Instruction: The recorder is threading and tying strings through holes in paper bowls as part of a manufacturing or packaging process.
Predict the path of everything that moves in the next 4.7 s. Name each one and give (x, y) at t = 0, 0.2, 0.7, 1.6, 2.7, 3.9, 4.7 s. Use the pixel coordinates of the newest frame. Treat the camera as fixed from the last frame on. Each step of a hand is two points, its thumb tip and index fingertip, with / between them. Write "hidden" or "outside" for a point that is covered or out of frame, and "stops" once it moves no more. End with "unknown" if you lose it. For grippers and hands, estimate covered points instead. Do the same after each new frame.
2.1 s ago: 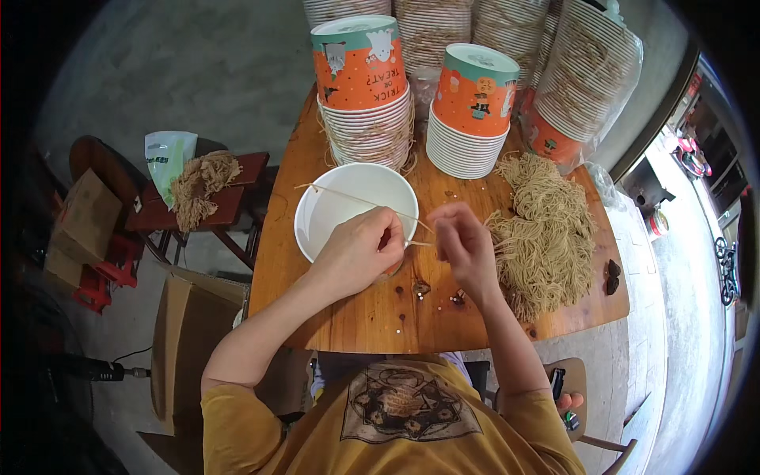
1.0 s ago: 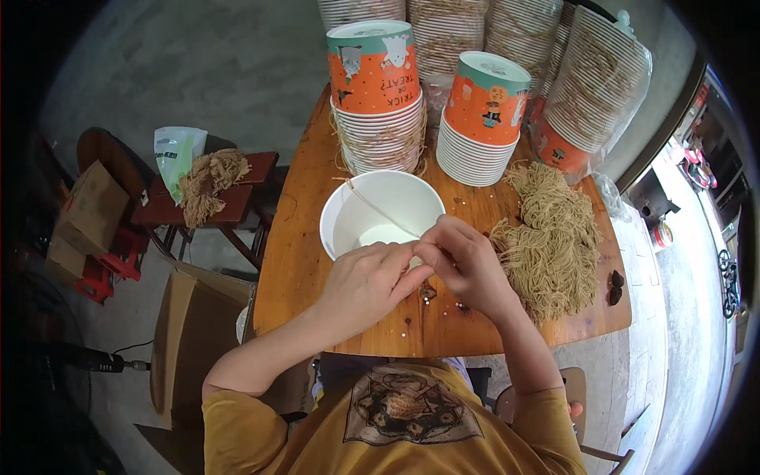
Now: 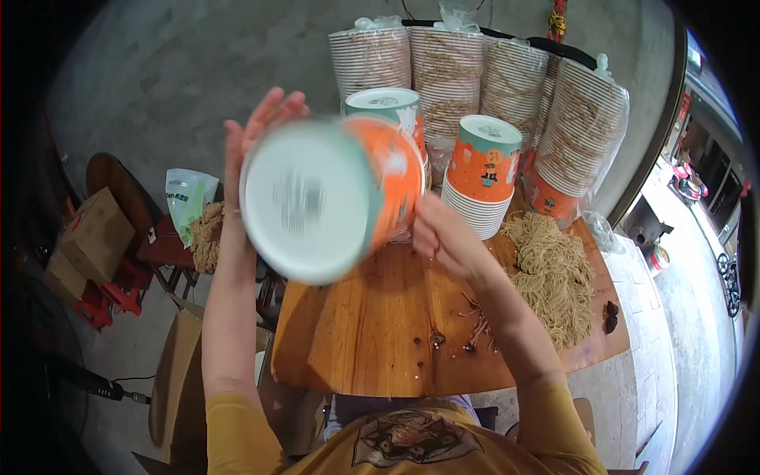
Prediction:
orange and teal paper bowl: (335, 196) (362, 86) (387, 123) (387, 132) stops
orange and teal paper bowl: (483, 160) (483, 160) (483, 160) (498, 125) (382, 268) stops
tan twine string: hidden hidden hidden hidden hidden (450, 342) (424, 331)
left hand: (221, 119)/(283, 91) (313, 97)/(310, 73) (383, 132)/(346, 98) (351, 198)/(338, 182) (395, 317)/(387, 303) (363, 366)/(370, 349) (418, 338)/(418, 328)
right hand: (419, 197)/(416, 216) (424, 117)/(420, 131) (423, 170)/(416, 179) (494, 102)/(506, 93) (469, 304)/(474, 298) (377, 374)/(381, 366) (429, 334)/(426, 334)

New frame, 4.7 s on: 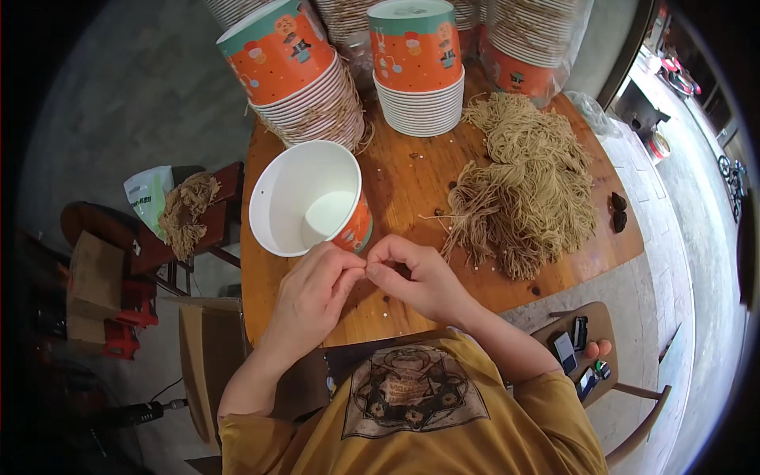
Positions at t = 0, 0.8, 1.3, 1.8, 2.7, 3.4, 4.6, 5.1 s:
tan twine string: (365, 266) (364, 220) (333, 216) (351, 221) (365, 194) (384, 189) (373, 200) (391, 198)
left hand: (359, 276)/(353, 265) (319, 224)/(322, 216) (317, 234)/(323, 207) (338, 226)/(347, 220) (371, 182)/(371, 182) (375, 188)/(380, 195) (372, 213)/(371, 191) (371, 205)/(381, 187)
right hand: (372, 268)/(371, 268) (372, 229)/(379, 225) (340, 225)/(350, 219) (357, 226)/(368, 222) (369, 195)/(375, 187) (386, 204)/(398, 207) (384, 208)/(391, 202) (387, 208)/(389, 203)

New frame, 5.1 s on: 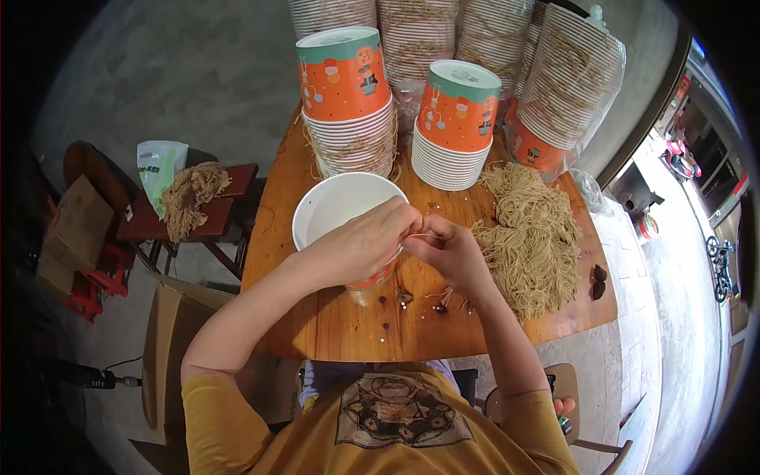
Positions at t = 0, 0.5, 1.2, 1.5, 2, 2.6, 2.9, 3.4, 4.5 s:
left hand: (398, 238)/(413, 225) (394, 243)/(409, 223) (394, 240)/(400, 234) (389, 236)/(391, 229) (399, 236)/(394, 233) (397, 236)/(390, 234) (396, 232)/(392, 223) (396, 234)/(391, 217) (397, 231)/(396, 232)

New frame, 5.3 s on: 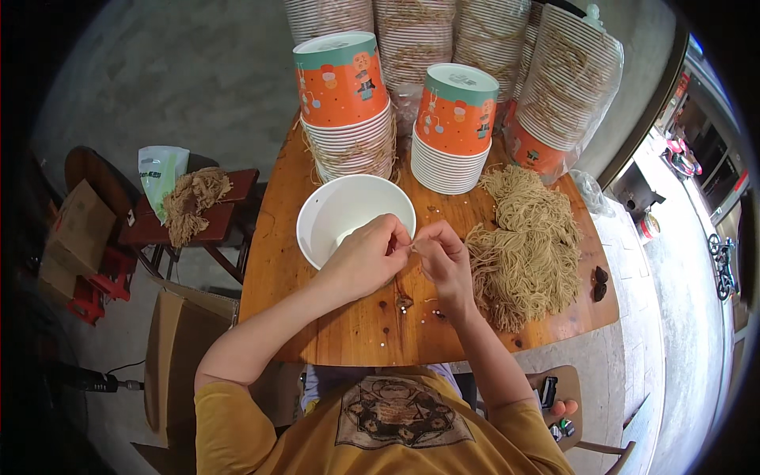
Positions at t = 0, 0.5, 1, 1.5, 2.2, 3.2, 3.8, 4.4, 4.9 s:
tan twine string: (412, 247) (415, 246) (410, 248) (408, 251) (384, 265) (388, 211) (386, 231) (354, 227) (356, 225)
left hand: (402, 250)/(397, 244) (402, 247)/(392, 243) (400, 244)/(393, 242) (399, 246)/(390, 240) (366, 284)/(352, 272) (290, 221)/(296, 226) (287, 200)/(304, 185) (365, 250)/(363, 243) (364, 245)/(365, 240)
right hand: (419, 245)/(420, 246) (434, 240)/(432, 247) (414, 256)/(419, 254) (416, 263)/(421, 258) (399, 249)/(393, 242) (509, 209)/(495, 201) (488, 215)/(475, 225) (399, 270)/(394, 262) (393, 261)/(394, 255)

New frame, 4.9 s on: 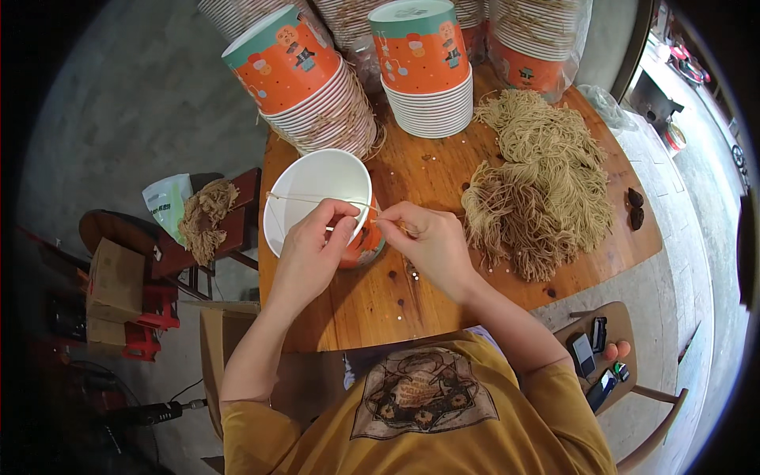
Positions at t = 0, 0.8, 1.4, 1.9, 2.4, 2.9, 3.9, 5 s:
tan twine string: (336, 202) (330, 198) (351, 191) (310, 197) (318, 188) (307, 193) (313, 192) (309, 204)
left hand: (348, 221)/(350, 215) (356, 218)/(362, 214) (343, 185)/(346, 190) (374, 192)/(373, 197) (378, 197)/(382, 199) (379, 201)/(384, 199) (374, 214)/(377, 201) (364, 209)/(367, 196)
right hand: (386, 228)/(387, 221) (376, 225)/(385, 220) (393, 229)/(396, 220) (367, 190)/(372, 183) (386, 207)/(401, 202) (381, 220)/(390, 213) (387, 200)/(390, 198) (393, 223)/(399, 213)

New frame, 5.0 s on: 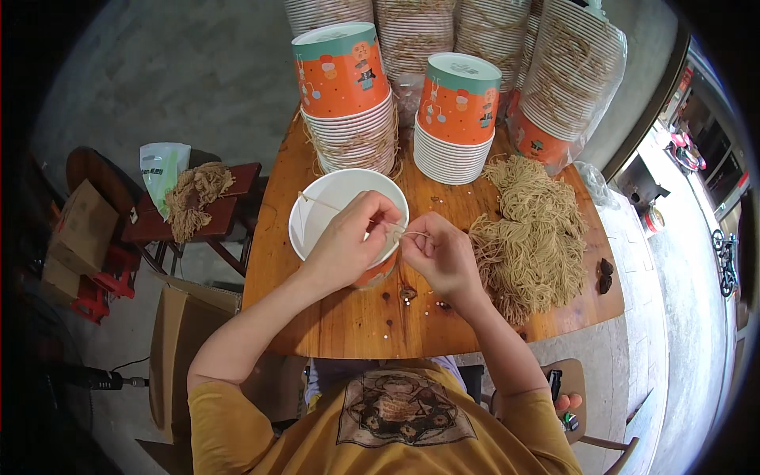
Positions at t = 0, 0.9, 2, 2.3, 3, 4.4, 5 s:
tan twine string: (337, 209) (339, 206) (359, 204) (349, 204) stops
left hand: (387, 228)/(393, 217) (396, 231)/(397, 227) (405, 238)/(407, 238) (401, 236)/(406, 231) (398, 233)/(401, 222) (398, 237)/(397, 232) (393, 238)/(391, 234)
right hand: (407, 247)/(414, 239) (411, 242)/(416, 239) (416, 233)/(422, 235) (407, 237)/(411, 240) stops

